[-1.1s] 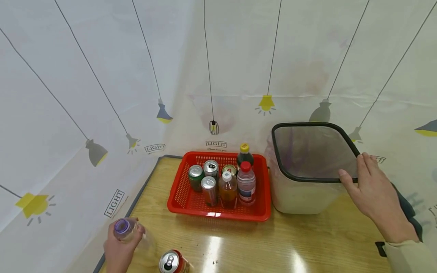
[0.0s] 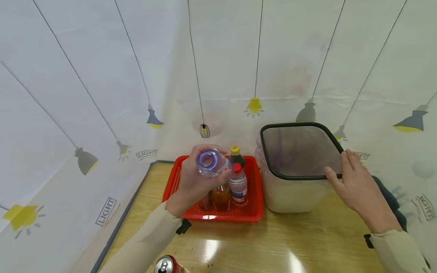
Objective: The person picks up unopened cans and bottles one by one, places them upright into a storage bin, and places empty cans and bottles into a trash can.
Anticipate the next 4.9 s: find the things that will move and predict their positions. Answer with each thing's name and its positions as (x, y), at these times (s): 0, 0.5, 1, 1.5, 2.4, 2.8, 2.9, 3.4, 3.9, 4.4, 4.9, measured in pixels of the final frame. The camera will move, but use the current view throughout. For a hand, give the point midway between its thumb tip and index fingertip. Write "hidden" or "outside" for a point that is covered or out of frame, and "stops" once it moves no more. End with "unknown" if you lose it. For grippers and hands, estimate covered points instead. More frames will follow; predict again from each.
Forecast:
clear purple plastic bottle: (214, 165) (269, 140) (290, 139) (290, 146) (274, 168) stops
left hand: (224, 160) (277, 136) (297, 132) (296, 140) (280, 137) (249, 144) (242, 148) (197, 170) (177, 202) (179, 237) (180, 257)

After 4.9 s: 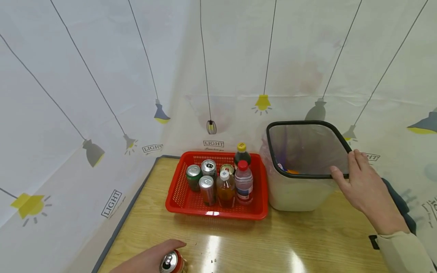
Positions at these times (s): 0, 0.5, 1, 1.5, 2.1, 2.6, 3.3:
red soda can: (175, 263) (186, 249) (224, 209) (277, 163) (301, 146) hidden hidden
left hand: (185, 252) (193, 243) (230, 204) (278, 158) (304, 143) (301, 149) unknown

